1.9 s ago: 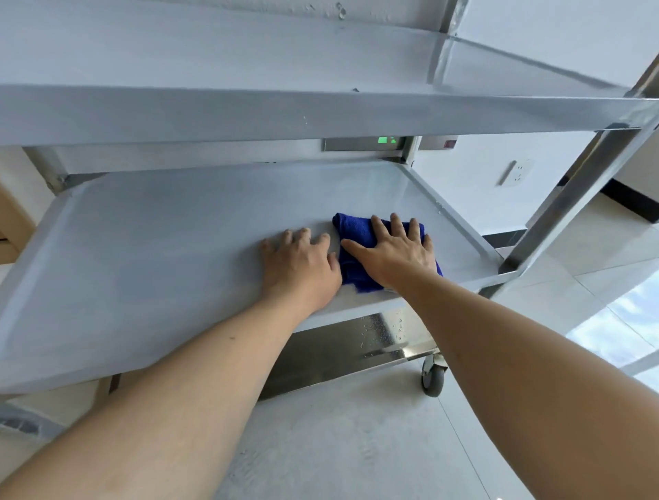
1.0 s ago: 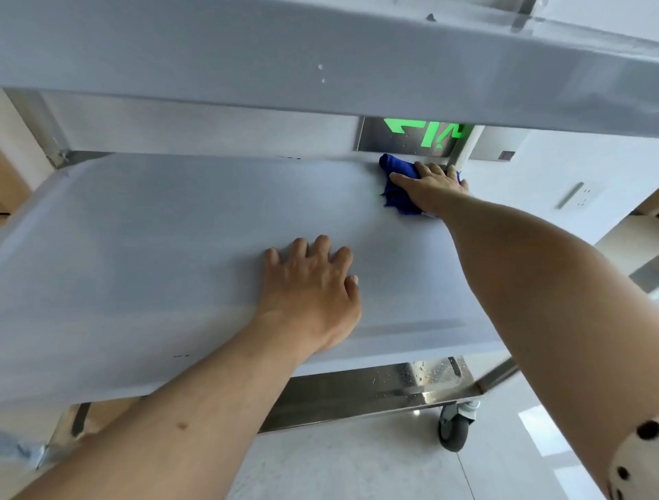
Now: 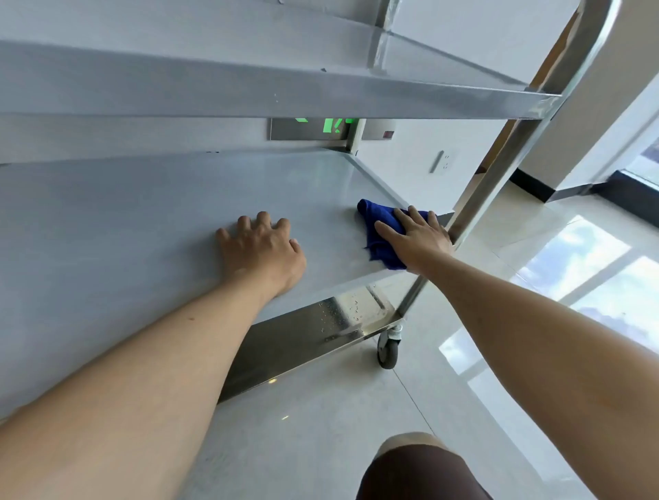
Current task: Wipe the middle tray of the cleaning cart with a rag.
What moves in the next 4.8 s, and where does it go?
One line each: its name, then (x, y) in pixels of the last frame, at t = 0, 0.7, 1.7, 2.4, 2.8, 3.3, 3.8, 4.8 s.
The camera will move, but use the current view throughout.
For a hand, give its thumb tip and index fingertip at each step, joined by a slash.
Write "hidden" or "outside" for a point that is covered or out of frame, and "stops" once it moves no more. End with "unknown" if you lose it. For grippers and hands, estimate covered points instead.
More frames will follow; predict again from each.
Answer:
blue cleaning rag: (396, 233) (351, 254) (71, 335) outside (113, 242) (287, 217) (363, 198) (311, 169)
left hand: (289, 238)/(277, 236) (278, 231)/(266, 239) outside outside (61, 331)/(55, 308) (273, 256)/(256, 245) (319, 218)/(300, 214) (242, 203)/(225, 209)
right hand: (380, 224)/(392, 212) (337, 241)/(345, 232) outside/(39, 286) outside (58, 243)/(84, 210) (261, 212)/(269, 191) (348, 191)/(352, 183) (285, 166)/(294, 157)

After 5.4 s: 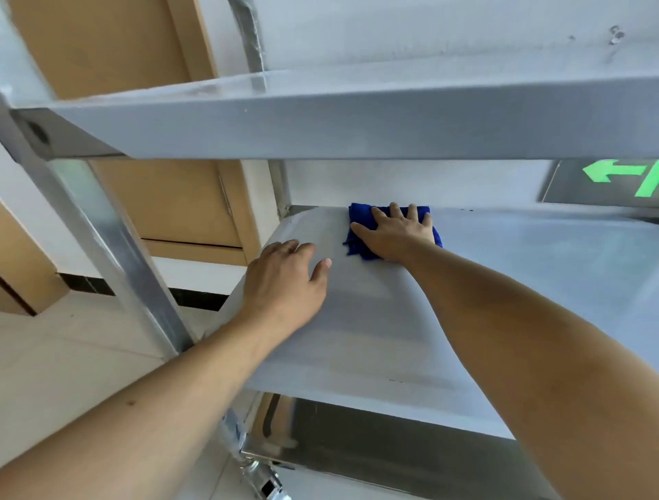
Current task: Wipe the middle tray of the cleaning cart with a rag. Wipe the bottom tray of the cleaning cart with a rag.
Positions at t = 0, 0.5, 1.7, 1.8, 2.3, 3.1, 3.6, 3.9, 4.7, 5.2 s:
blue cleaning rag: (389, 230) (300, 237) (281, 387) (277, 401) (322, 433) (319, 385) (329, 328) (333, 308) (333, 364) (341, 465)
left hand: (324, 257)/(309, 254) (282, 282)/(273, 262) (206, 454)/(214, 423) (211, 460)/(218, 439) (241, 466)/(253, 441) (276, 419)/(281, 411) (297, 423)/(298, 405) (299, 428)/(300, 414) (302, 428)/(304, 411) (293, 409)/(290, 400)
right hand: (357, 226)/(375, 216) (267, 238)/(284, 221) (281, 412)/(248, 377) (279, 429)/(245, 400) (337, 446)/(320, 410) (290, 393)/(302, 356) (312, 323)/(322, 309) (317, 303)/(331, 289) (315, 359)/(315, 347) (302, 484)/(301, 430)

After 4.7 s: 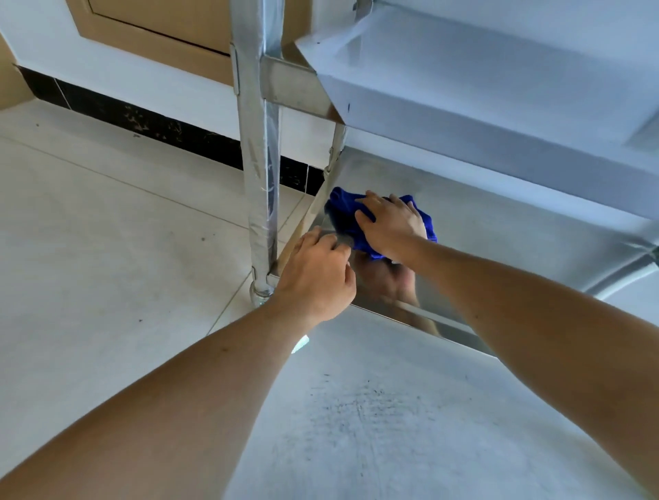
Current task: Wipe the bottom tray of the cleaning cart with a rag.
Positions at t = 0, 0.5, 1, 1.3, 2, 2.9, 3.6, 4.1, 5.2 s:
blue cleaning rag: (377, 221) (395, 302) (458, 284) (453, 237) (467, 223) (544, 343) (536, 249) (551, 243) outside
left hand: (346, 265)/(344, 254) (347, 236)/(339, 231) (413, 269)/(404, 263) (423, 264)/(416, 253) (446, 278)/(437, 264) (509, 289)/(492, 278) (534, 283)/(517, 265) (545, 296)/(527, 271) (636, 339)/(620, 308)
right hand: (360, 208)/(357, 200) (353, 309)/(347, 264) (427, 275)/(432, 243) (425, 228)/(433, 209) (450, 204)/(449, 202) (504, 326)/(509, 287) (511, 241)/(514, 225) (533, 231)/(534, 233) outside

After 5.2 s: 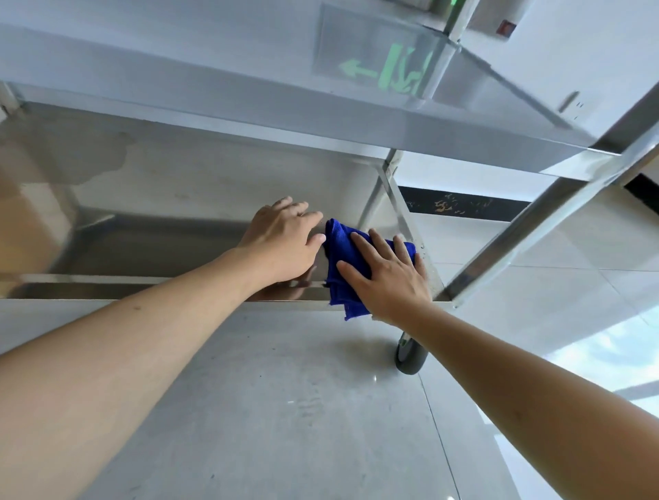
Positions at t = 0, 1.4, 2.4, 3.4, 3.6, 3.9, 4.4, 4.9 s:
blue cleaning rag: (369, 268) (351, 173) (81, 182) (251, 204) (314, 211) (383, 238) (361, 269) (191, 261)
left hand: (322, 234)/(317, 211) (283, 230)/(276, 212) outside (179, 232)/(178, 202) (259, 239)/(256, 213) (318, 246)/(313, 223) (296, 252)/(297, 224) (60, 274)/(76, 249)
right hand: (343, 261)/(355, 231) (332, 163)/(348, 162) (8, 174)/(51, 152) (225, 200)/(238, 178) (290, 208)/(302, 188) (360, 232)/(375, 211) (333, 263)/(358, 241) (134, 251)/(180, 224)

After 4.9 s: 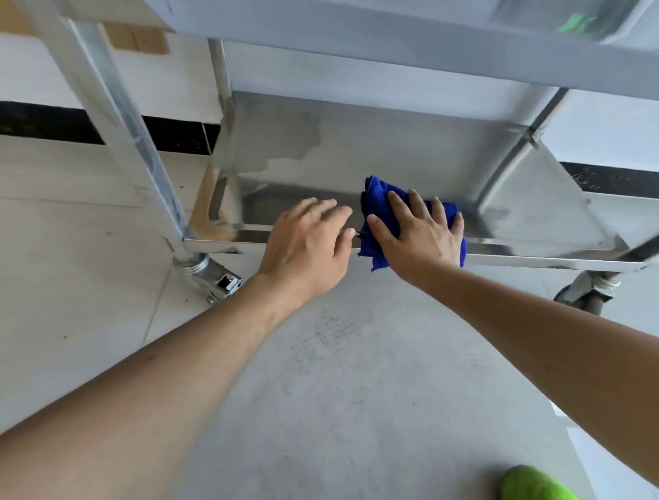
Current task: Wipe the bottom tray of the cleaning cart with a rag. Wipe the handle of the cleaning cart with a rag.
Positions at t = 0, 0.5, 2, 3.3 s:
blue cleaning rag: (410, 225) (247, 220) hidden hidden
left hand: (345, 230)/(339, 212) (184, 250)/(196, 229) unknown
right hand: (374, 215)/(390, 194) (200, 234)/(212, 193) unknown

